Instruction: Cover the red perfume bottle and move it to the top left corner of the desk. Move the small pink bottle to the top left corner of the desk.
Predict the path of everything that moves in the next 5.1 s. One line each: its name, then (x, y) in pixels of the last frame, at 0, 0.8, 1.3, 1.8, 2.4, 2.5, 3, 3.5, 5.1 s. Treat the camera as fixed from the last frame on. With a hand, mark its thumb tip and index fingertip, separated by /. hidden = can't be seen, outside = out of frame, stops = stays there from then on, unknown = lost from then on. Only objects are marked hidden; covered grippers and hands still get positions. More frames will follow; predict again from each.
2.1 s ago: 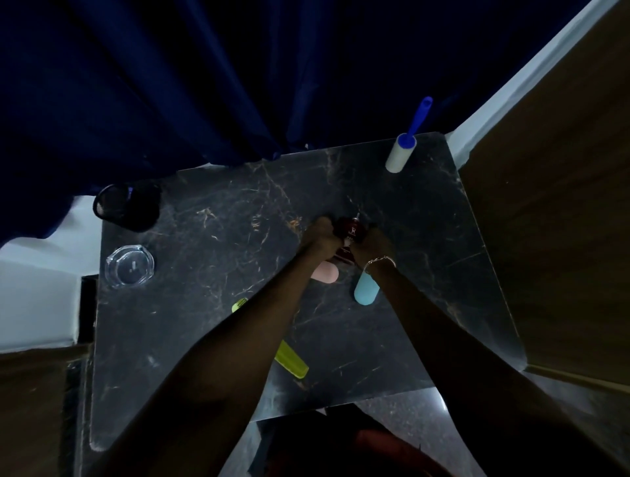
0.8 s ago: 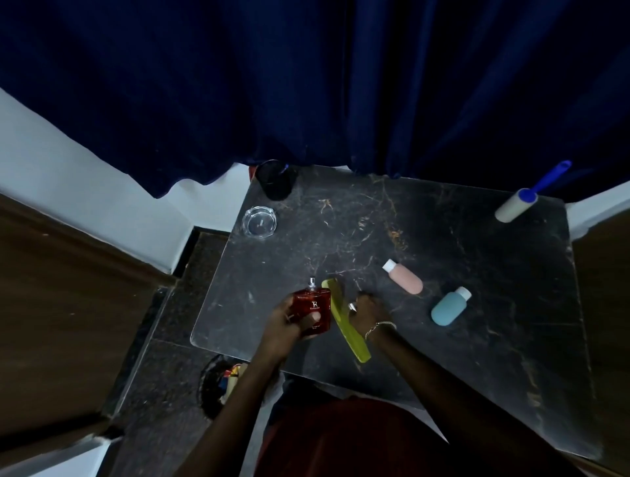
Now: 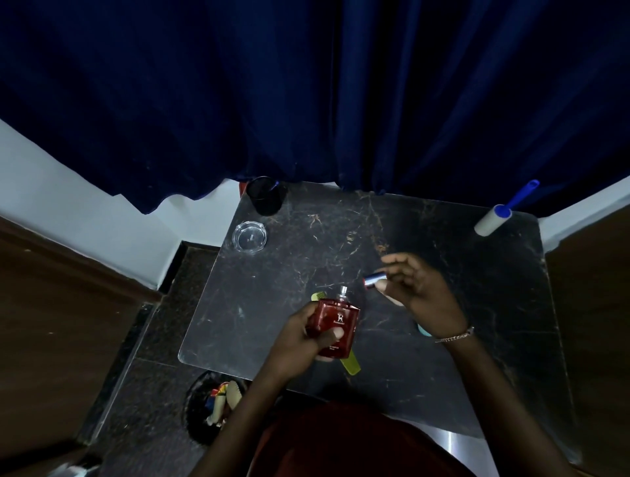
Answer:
red perfume bottle: (336, 326) (373, 304) (395, 302) (380, 290) (336, 267) (333, 262) (312, 232) (306, 205) (302, 201)
silver perfume cap: (374, 280) (380, 241) (412, 226) (392, 224) (341, 233) (336, 234) (314, 213) (303, 192) (299, 186)
left hand: (340, 331)/(335, 307) (363, 276)/(379, 277) (374, 274)/(386, 272) (362, 261)/(388, 268) (321, 253)/(332, 248) (321, 262)/(326, 256) (298, 240)/(300, 228) (299, 206)/(298, 204) (327, 287)/(315, 259)
right hand: (376, 286)/(381, 261) (392, 241)/(378, 220) (430, 225)/(409, 198) (407, 228)/(392, 200) (338, 276)/(339, 253) (335, 272)/(336, 250) (313, 242)/(316, 227) (303, 211)/(305, 200) (347, 289)/(362, 260)

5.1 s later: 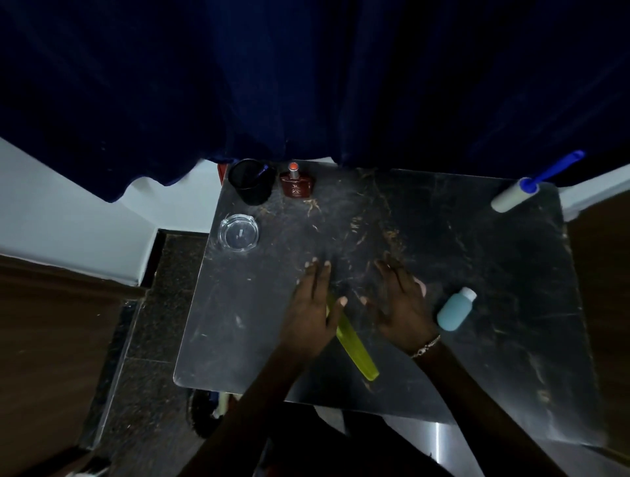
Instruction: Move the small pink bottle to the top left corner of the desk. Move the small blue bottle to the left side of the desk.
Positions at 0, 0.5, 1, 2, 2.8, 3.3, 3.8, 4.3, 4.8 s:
small pink bottle: (420, 287) (414, 288) (418, 295) (300, 218) (289, 216) stops
left hand: (341, 296)/(323, 262) (399, 301)/(397, 264) (408, 295)/(409, 279) (297, 228)/(296, 214) (281, 233)/(284, 211) (281, 231)/(275, 209) (295, 277)/(285, 241) (385, 317)/(380, 280) (461, 331)/(450, 303)
right hand: (366, 297)/(380, 261) (410, 302)/(422, 273) (419, 301)/(413, 289) (307, 227)/(306, 218) (302, 222)/(296, 210) (298, 228)/(303, 203) (307, 280)/(326, 242) (401, 325)/(425, 290) (475, 315)/(492, 300)

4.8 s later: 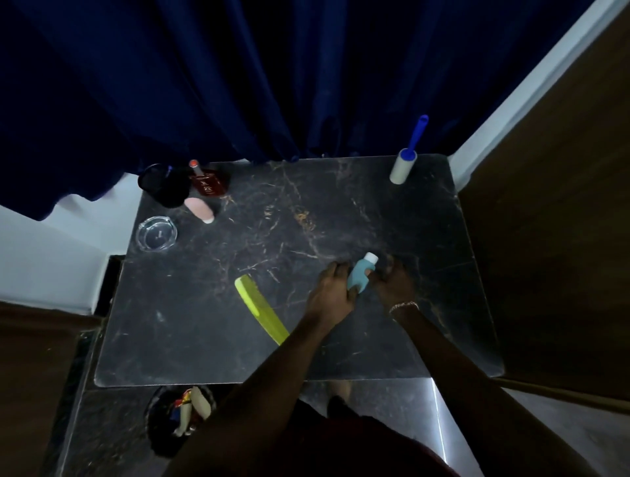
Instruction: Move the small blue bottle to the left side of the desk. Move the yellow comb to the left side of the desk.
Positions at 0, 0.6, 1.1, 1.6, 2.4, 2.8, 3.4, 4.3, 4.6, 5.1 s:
small blue bottle: (360, 274) (359, 273) (347, 291) (309, 270) (213, 243) (198, 240) (194, 242) stops
left hand: (356, 287)/(347, 265) (360, 286)/(351, 280) (340, 287)/(343, 293) (300, 278)/(302, 271) (195, 254)/(193, 250) (178, 245)/(178, 243) (175, 247)/(176, 243) (175, 251)/(177, 244) (176, 252)/(173, 240) (203, 292)/(198, 266)
right hand: (368, 272)/(385, 257) (368, 279)/(374, 257) (358, 302)/(348, 279) (309, 279)/(304, 268) (205, 248)/(211, 243) (195, 241)/(199, 241) (188, 246)/(189, 238) (186, 255)/(185, 240) (196, 255)/(198, 233) (229, 281)/(242, 255)

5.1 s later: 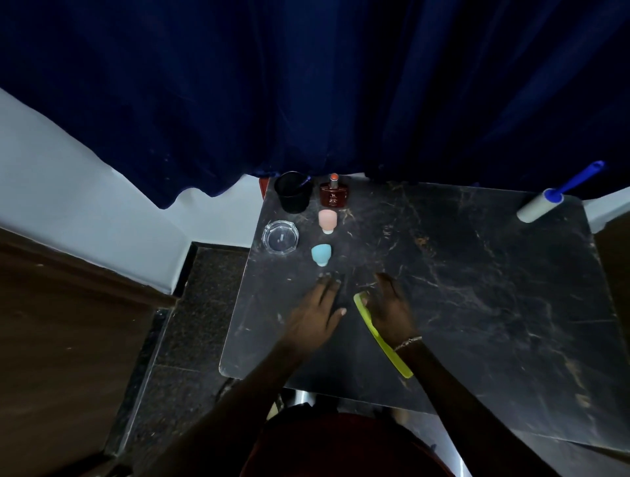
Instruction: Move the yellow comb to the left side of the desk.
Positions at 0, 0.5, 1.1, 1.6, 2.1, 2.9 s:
yellow comb: (381, 340) (376, 325) (382, 322) (384, 279) (384, 259) (372, 237)
left hand: (342, 306)/(334, 278) (371, 336)/(367, 322) (370, 308)/(373, 318) (374, 291)/(376, 288) (369, 284)/(377, 280) (384, 252)/(369, 240)
right hand: (366, 299)/(378, 274) (379, 336)/(388, 313) (388, 323)/(384, 323) (395, 282)/(389, 264) (389, 258)/(388, 252) (377, 236)/(379, 230)

